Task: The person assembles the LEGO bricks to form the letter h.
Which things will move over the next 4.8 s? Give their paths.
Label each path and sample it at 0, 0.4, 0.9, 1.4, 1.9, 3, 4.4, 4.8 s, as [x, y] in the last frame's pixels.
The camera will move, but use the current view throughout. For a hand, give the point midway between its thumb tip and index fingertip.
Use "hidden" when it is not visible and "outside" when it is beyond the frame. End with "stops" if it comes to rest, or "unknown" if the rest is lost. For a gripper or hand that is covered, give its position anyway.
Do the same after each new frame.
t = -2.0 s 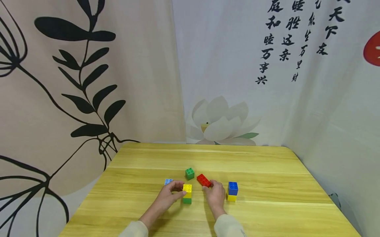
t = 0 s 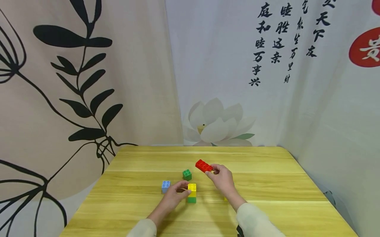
long red brick: [204, 167] [216, 163] [222, 167] [226, 170] [226, 172] [226, 174] [223, 179] [223, 181]
yellow-on-green brick stack: [192, 194] [197, 192] [206, 191] [212, 191] [216, 190] [218, 191] stops
left hand: [187, 187] [192, 185] [201, 185] [208, 185] [212, 184] [214, 184] [214, 177] [214, 179]
right hand: [204, 169] [217, 166] [224, 169] [227, 172] [228, 174] [227, 175] [224, 178] [225, 180]

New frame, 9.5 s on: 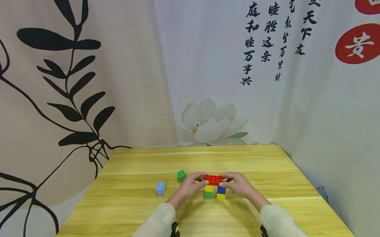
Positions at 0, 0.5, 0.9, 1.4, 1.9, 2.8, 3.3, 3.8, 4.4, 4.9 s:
long red brick: [213, 180] [214, 181] [214, 180] [214, 180] [213, 181] [213, 180] [213, 181] [213, 181] [203, 182] [195, 184]
yellow-on-green brick stack: [209, 191] [210, 192] [210, 192] [210, 192] [209, 192] [209, 191] [208, 191] [208, 192] [199, 194] [190, 195]
blue-on-yellow brick stack: [221, 192] [221, 192] [221, 192] [221, 191] [221, 191] [221, 191] [221, 191] [221, 191] [211, 192] [203, 194]
left hand: [205, 178] [205, 179] [206, 179] [206, 179] [205, 179] [205, 178] [204, 178] [204, 179] [194, 181] [186, 182]
right hand: [215, 180] [216, 181] [216, 180] [217, 182] [217, 182] [214, 180] [214, 179] [214, 180] [204, 182] [195, 183]

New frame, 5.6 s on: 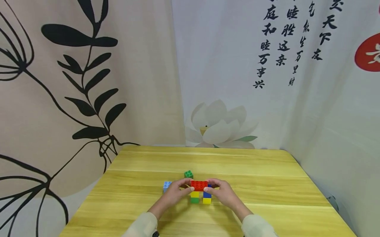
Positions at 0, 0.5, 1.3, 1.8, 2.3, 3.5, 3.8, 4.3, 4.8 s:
left hand: [191, 184] [192, 185] [192, 184] [192, 184] [188, 181] [161, 176] [161, 180] [163, 183] [164, 184]

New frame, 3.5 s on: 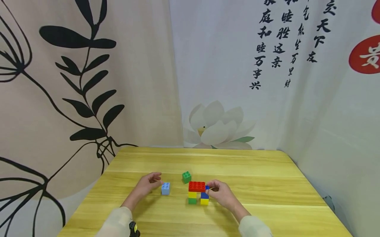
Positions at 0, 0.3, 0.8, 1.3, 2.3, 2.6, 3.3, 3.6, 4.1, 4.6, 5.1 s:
light blue square brick: [166, 188] [166, 188] [166, 188] [167, 188] [165, 186] [166, 182] [171, 177] [174, 176] [177, 175] [182, 174] [187, 174]
left hand: [159, 177] [158, 181] [160, 184] [161, 185] [160, 185] [162, 180] [166, 175] [169, 174] [172, 173] [176, 172] [181, 173]

